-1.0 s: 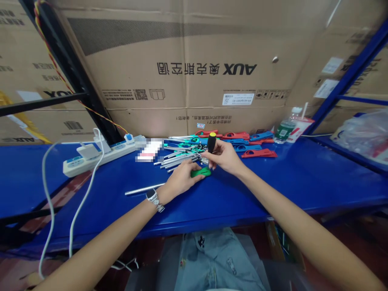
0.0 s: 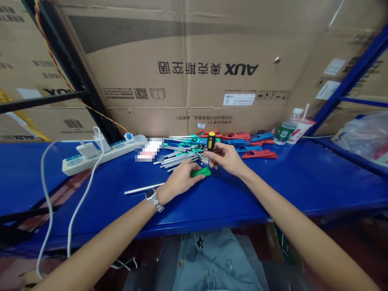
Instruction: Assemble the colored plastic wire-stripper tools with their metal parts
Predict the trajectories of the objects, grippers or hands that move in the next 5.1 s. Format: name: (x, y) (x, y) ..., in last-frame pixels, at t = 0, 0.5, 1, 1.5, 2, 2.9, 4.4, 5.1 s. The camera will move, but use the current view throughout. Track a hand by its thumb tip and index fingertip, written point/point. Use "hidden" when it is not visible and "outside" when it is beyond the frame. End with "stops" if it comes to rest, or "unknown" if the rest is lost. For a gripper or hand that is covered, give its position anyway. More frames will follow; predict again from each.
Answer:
black and yellow screwdriver: (211, 147) (226, 148) (233, 164) (234, 159) stops
green tool with metal tube: (198, 173) (205, 174) (203, 175) (206, 171) (206, 165) (200, 128) (201, 133) (201, 133)
blue casing half with loop: hidden hidden hidden hidden hidden hidden (235, 142) (235, 129)
left hand: (204, 176)/(202, 173) (210, 178)/(207, 171) (193, 179)/(197, 172) (205, 176)/(203, 174) (198, 171)/(201, 166) (190, 132)/(192, 131) (226, 146)/(229, 140) (230, 134)/(232, 131)
right hand: (204, 154)/(208, 154) (219, 147)/(231, 154) (226, 161)/(232, 162) (208, 177)/(202, 172) (210, 171)/(203, 165) (206, 135)/(204, 130) (243, 152)/(242, 146) (244, 136)/(252, 129)

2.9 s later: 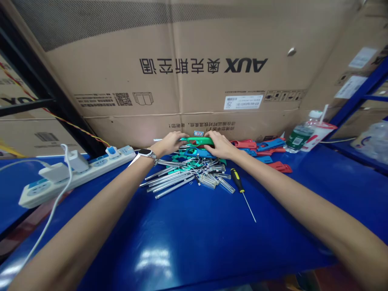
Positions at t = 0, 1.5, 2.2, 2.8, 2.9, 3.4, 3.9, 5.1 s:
green tool with metal tube: (196, 141) (197, 149) stops
blue casing half with loop: hidden (241, 151) (241, 138) (209, 199) (208, 206) (197, 208) stops
blue casing half: hidden hidden (265, 136) (215, 213) (213, 209) (202, 191) (194, 167) (204, 170)
left hand: (186, 142)/(189, 139) (229, 157)/(233, 149) (235, 146)/(237, 142) (198, 216)/(201, 199) (198, 220)/(201, 203) (189, 187)/(192, 177) (178, 167)/(182, 164) (186, 160)/(188, 158)
right hand: (206, 144)/(203, 139) (251, 165)/(248, 157) (253, 148)/(263, 140) (221, 193)/(216, 191) (224, 189)/(220, 192) (220, 172)/(214, 171) (208, 164)/(201, 159) (201, 173)/(203, 170)

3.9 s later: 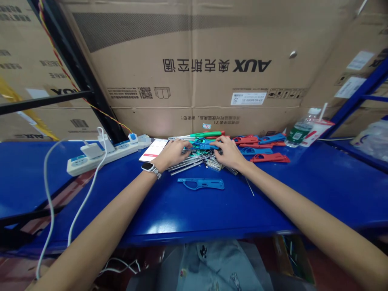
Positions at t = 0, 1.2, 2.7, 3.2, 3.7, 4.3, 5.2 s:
blue casing half: (205, 146) (213, 144) stops
metal tube with wires: hidden (195, 146) (191, 147) (191, 143) (190, 143) (183, 158) (185, 175)
left hand: (188, 152)/(191, 150) (197, 145)/(198, 144) (192, 146)/(192, 146) (196, 141)/(197, 139) (195, 142)/(195, 140) (189, 157)/(194, 155) (198, 187)/(193, 177)
right hand: (214, 151)/(208, 147) (209, 158)/(210, 155) (208, 153)/(210, 154) (206, 156)/(207, 149) (210, 151)/(211, 148) (210, 159)/(211, 163) (209, 177)/(203, 174)

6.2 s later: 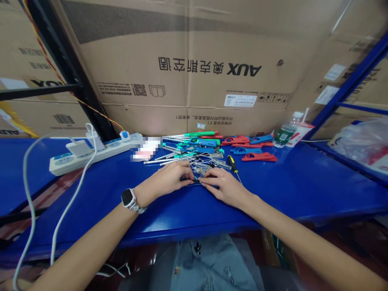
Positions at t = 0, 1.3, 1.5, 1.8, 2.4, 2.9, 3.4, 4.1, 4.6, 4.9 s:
metal tube with wires: (184, 179) (135, 190) (133, 190) (134, 190) (144, 187) (147, 185) (146, 187) (146, 187) (141, 189) (142, 189)
small clear canister: hidden hidden hidden hidden (204, 168) (203, 174) (201, 175) (203, 177) (201, 176) (201, 175)
left hand: (191, 181)/(192, 181) (192, 185)/(194, 181) (192, 179)/(197, 176) (192, 184)/(198, 181) (199, 186)/(198, 192) (198, 186)/(197, 190) (196, 183)/(201, 179) (196, 182)/(198, 183) (194, 182)/(194, 175) (194, 181)/(194, 181)
right hand: (203, 183)/(196, 182) (201, 192)/(196, 183) (202, 190)/(196, 184) (203, 190)/(196, 184) (199, 172)/(197, 169) (202, 178)/(199, 174) (202, 176)/(198, 177) (202, 180)/(197, 175) (203, 176)/(197, 173) (202, 172)/(200, 176)

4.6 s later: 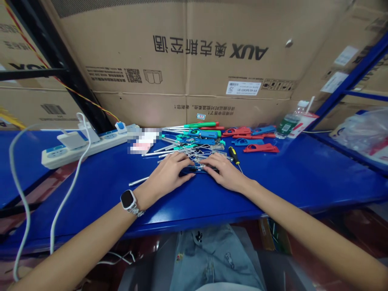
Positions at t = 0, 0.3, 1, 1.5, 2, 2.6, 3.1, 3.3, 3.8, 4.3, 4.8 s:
metal tube with wires: (140, 181) (141, 181) (141, 179) (143, 179) (144, 178) (180, 167) (175, 168) (174, 167) (174, 167) (177, 170) (178, 167)
small clear canister: (202, 167) (201, 166) (201, 167) (201, 167) (202, 167) (206, 166) (208, 166) stops
left hand: (194, 173)/(194, 167) (194, 173)/(194, 173) (195, 172)/(191, 178) (195, 172)/(192, 177) (195, 172)/(196, 172) (191, 174)/(192, 162) (178, 169)/(186, 166) (178, 168)/(186, 167) (179, 166)/(183, 170) (183, 171)/(187, 171) (184, 169)/(189, 163)
right hand: (204, 167)/(197, 165) (202, 164)/(201, 167) (201, 168)/(197, 166) (203, 170)/(194, 167) (204, 171)/(197, 167) (210, 170)/(201, 165) (212, 169)/(202, 166) stops

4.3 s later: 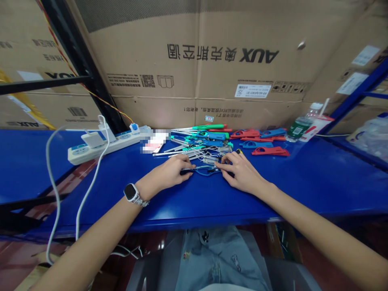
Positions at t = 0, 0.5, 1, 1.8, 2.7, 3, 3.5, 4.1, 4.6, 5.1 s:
blue casing half with loop: (207, 171) (208, 168) (215, 168) (215, 168) (215, 168) (215, 168) (215, 168) (215, 168) (215, 168) (212, 171)
small teal plastic trigger: hidden hidden hidden hidden (207, 136) (203, 147) (208, 152) (207, 154) (205, 166) (205, 168)
left hand: (192, 171)/(196, 171) (193, 169)/(197, 163) (196, 145)/(199, 142) (191, 139)/(192, 139) (207, 136)/(206, 137) (204, 143)/(200, 147) (208, 159)/(205, 152) (208, 157)/(208, 153) (202, 164)/(205, 165) (201, 166)/(205, 168)
right hand: (222, 168)/(213, 166) (222, 168)/(213, 165) (214, 143)/(209, 143) (215, 142)/(211, 141) (214, 139)/(210, 139) (203, 154)/(202, 149) (209, 151)/(206, 153) (209, 153)/(211, 155) (213, 158)/(211, 160) (213, 165)/(208, 156)

